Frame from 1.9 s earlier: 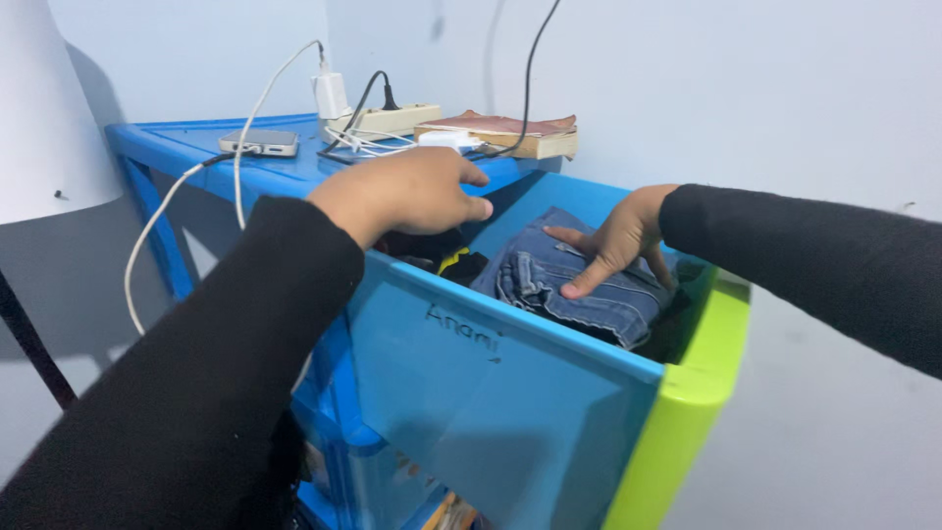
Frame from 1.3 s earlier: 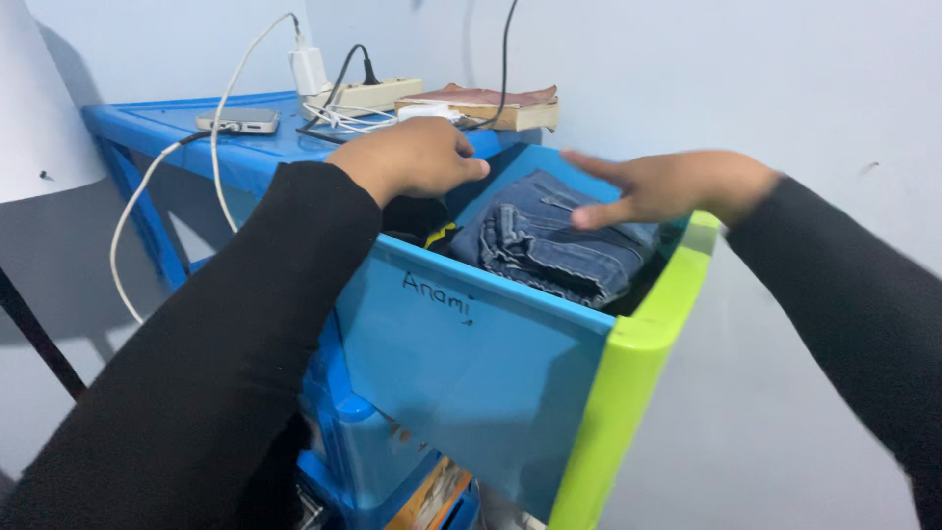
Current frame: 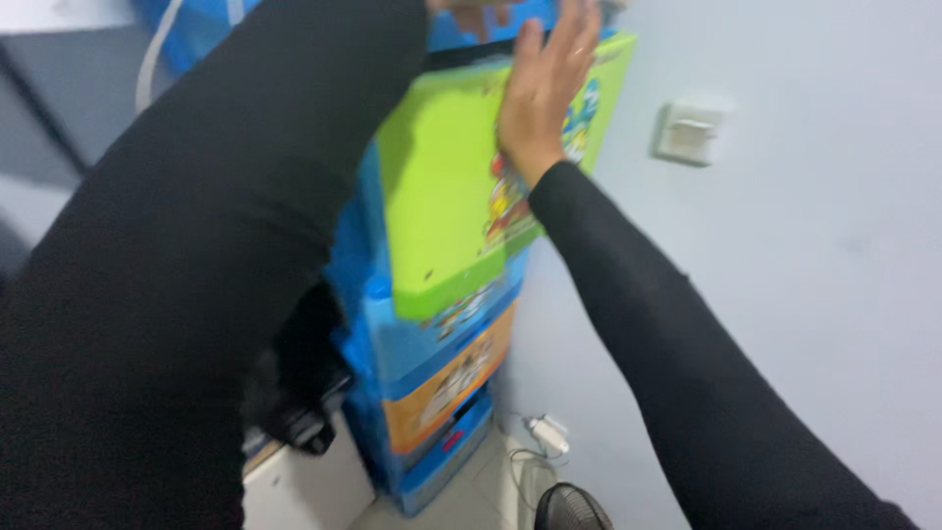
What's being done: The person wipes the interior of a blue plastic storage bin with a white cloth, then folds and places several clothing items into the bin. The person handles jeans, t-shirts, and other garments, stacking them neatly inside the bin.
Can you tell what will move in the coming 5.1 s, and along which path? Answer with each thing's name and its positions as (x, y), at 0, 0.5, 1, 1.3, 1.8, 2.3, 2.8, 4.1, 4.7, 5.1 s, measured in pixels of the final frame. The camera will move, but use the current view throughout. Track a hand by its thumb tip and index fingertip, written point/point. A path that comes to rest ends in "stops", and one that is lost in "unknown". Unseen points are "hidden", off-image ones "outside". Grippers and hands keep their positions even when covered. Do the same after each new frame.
left hand: (486, 59)/(474, 54) (422, 159)/(409, 164) outside outside unknown

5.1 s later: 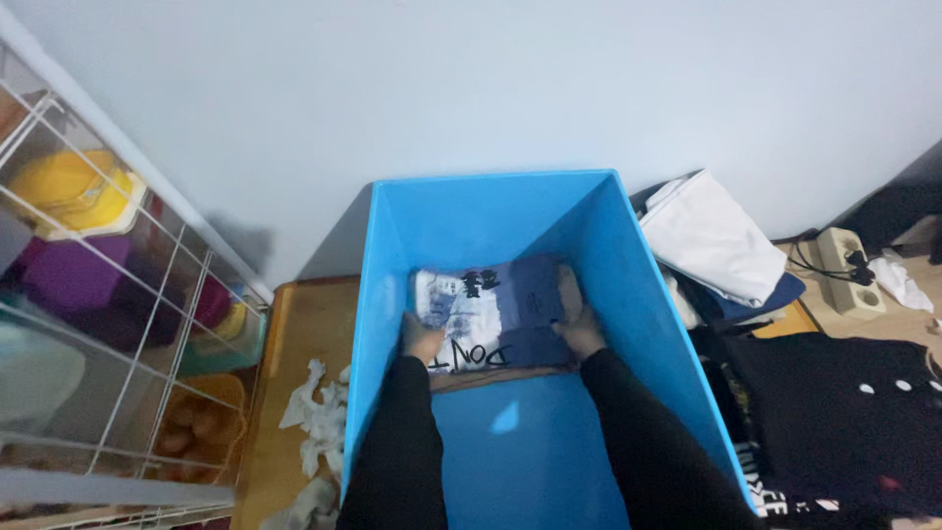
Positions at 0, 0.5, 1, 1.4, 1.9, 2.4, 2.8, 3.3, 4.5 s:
folded blue printed and tan t-shirts: (493, 317) (493, 322) (533, 349) stops
black polo shirt with white buttons: (839, 412) (839, 412) (839, 412) (839, 412) (829, 413) (903, 412) (907, 347) (764, 249) (733, 234)
navy t-shirt with gold crest: hidden hidden hidden hidden hidden (811, 429) (811, 429) (811, 429) outside
left hand: (441, 325)/(408, 303) (426, 329)/(409, 304) (532, 265)/(524, 248) (770, 367)/(762, 364) (746, 370)/(738, 377) (823, 366)/(826, 347) (838, 320)/(843, 275) (682, 252)/(665, 218) outside
right hand: (551, 319)/(578, 296) (552, 331)/(569, 311) (562, 263)/(571, 252) (877, 343)/(873, 325) outside outside/(913, 459) outside/(930, 354) (821, 270)/(809, 253) outside

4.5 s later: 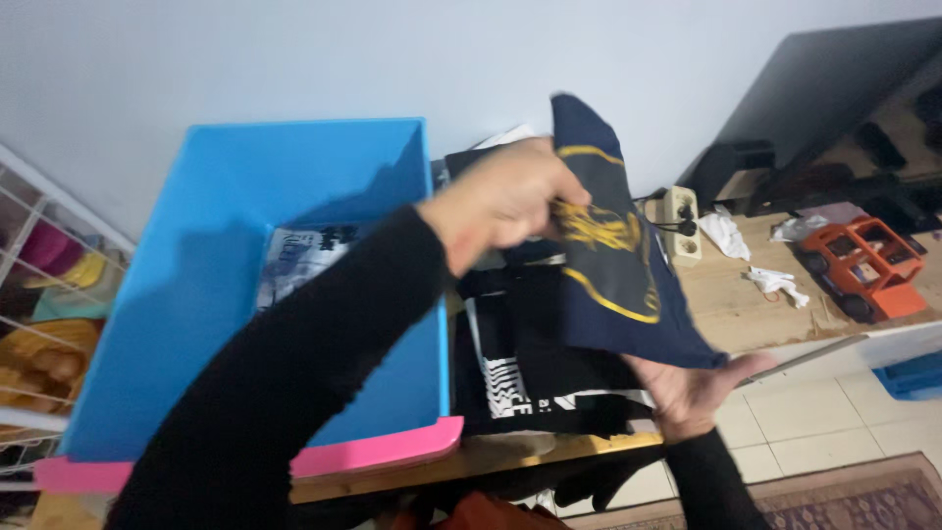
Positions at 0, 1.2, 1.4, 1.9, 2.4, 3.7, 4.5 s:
navy t-shirt with gold crest: (618, 258) (367, 265) (366, 266) (358, 263) (332, 262) stops
black t-shirt with small white logo: (542, 342) (542, 342) (542, 342) (542, 342) (542, 342) (586, 331) (589, 308)
left hand: (583, 196)/(598, 177) (318, 261)/(305, 257) (310, 266)/(303, 255) (322, 251)/(295, 227) (475, 241)/(475, 235) (524, 325)/(522, 327) (529, 288)/(551, 255)
right hand: (773, 350)/(656, 294) (413, 244)/(417, 224) (411, 250)/(419, 229) (403, 248)/(417, 231) (466, 171)/(464, 160) (637, 355)/(633, 335) (744, 332)/(654, 315)

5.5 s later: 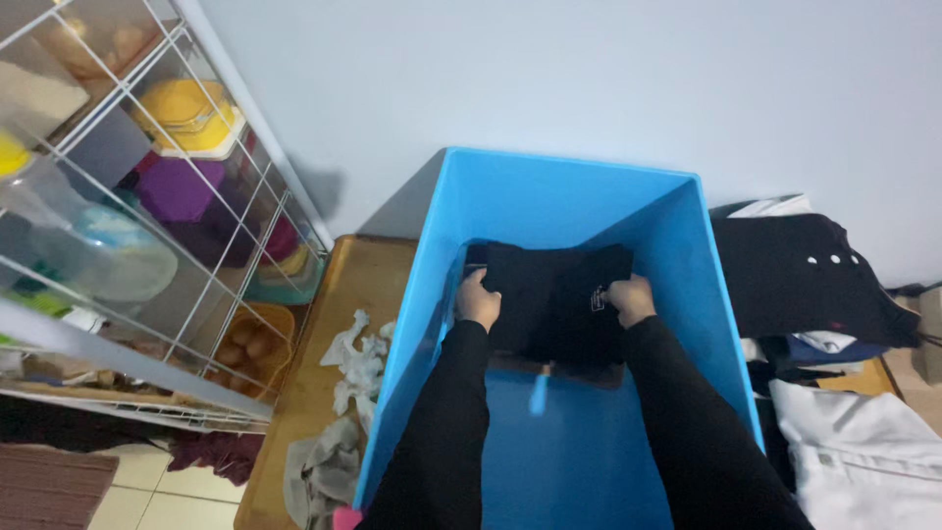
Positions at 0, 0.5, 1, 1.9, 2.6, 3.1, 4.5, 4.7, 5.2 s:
black t-shirt with small white logo: (553, 302) (544, 307) (545, 303) (535, 305) stops
folded white shirt: (865, 456) (865, 456) (865, 456) (865, 456) (865, 456) (865, 456) (842, 486) (833, 485) (842, 483)
left hand: (495, 291)/(482, 269) (485, 295)/(471, 275) (502, 281)/(496, 266) (503, 284)/(506, 284) (537, 269)/(535, 266) (517, 277)/(511, 276) (759, 417)/(723, 403) (783, 413)/(772, 420) (803, 434)/(798, 408)
right hand: (602, 292)/(603, 280) (591, 313)/(618, 276) (591, 295)/(609, 272) (556, 244)/(558, 247) (379, 175)/(381, 184) (343, 353)/(358, 335) (910, 494)/(902, 469) outside/(917, 488) outside/(926, 527)

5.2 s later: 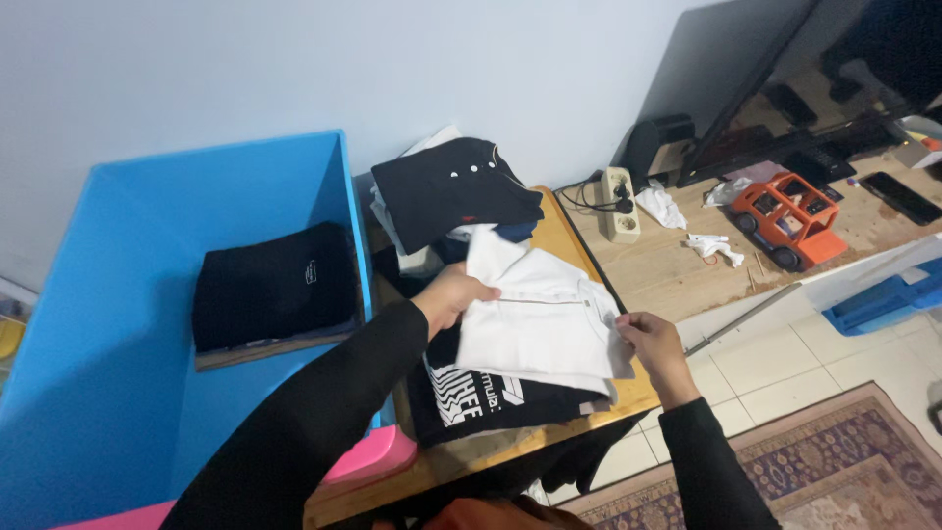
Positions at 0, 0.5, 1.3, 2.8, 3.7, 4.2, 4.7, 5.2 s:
folded white shirt: (537, 317) (553, 297) (315, 258) (322, 293) (327, 295) (318, 297) (317, 293) (285, 291)
left hand: (498, 293)/(500, 277) (516, 271)/(531, 231) (206, 269)/(224, 219) (265, 304)/(248, 298) (286, 258)/(285, 257) (332, 247)/(329, 260) (289, 269)/(288, 263) (171, 222)/(173, 223)
right hand: (621, 327)/(620, 324) (541, 351)/(491, 345) (386, 244)/(382, 217) (330, 286)/(323, 265) (360, 254)/(372, 263) (351, 246)/(335, 261) (342, 256)/(340, 262) (355, 249)/(355, 245)

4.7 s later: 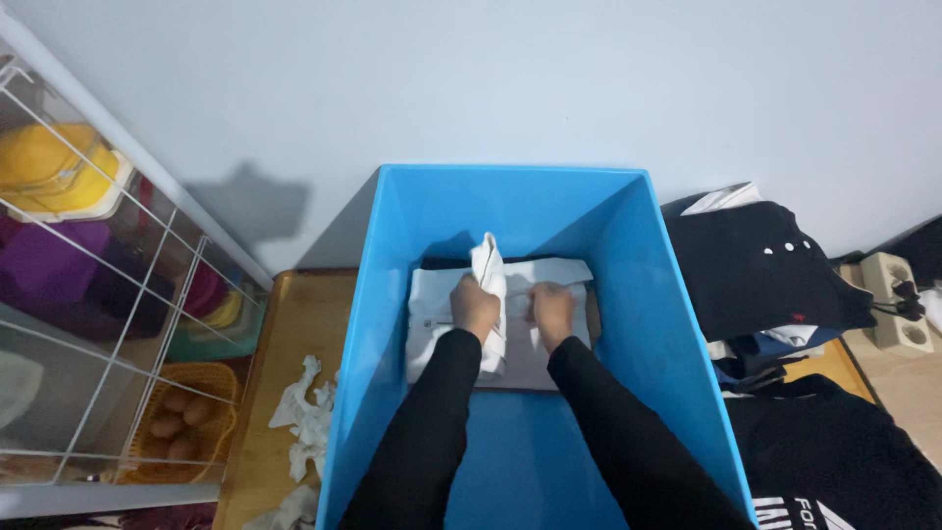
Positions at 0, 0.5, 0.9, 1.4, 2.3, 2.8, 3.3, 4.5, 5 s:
folded white shirt: (500, 319) (487, 321) (483, 326) (486, 318) (501, 323) (513, 322) (512, 323) (523, 292) (504, 310)
left hand: (485, 291)/(482, 281) (412, 230)/(410, 228) (381, 219)/(379, 216) (381, 225)/(377, 213) (541, 281)/(517, 269) (442, 312)/(432, 315) (437, 301)/(426, 305) (491, 257)/(491, 231) (446, 296)/(438, 273)
right hand: (539, 287)/(533, 292) (561, 286)/(559, 281) (556, 317)/(561, 311) (447, 335)/(450, 300) (591, 262)/(558, 275) (576, 305)/(577, 303) (485, 313)/(496, 281) (497, 345)/(502, 312) (539, 335)/(557, 298)

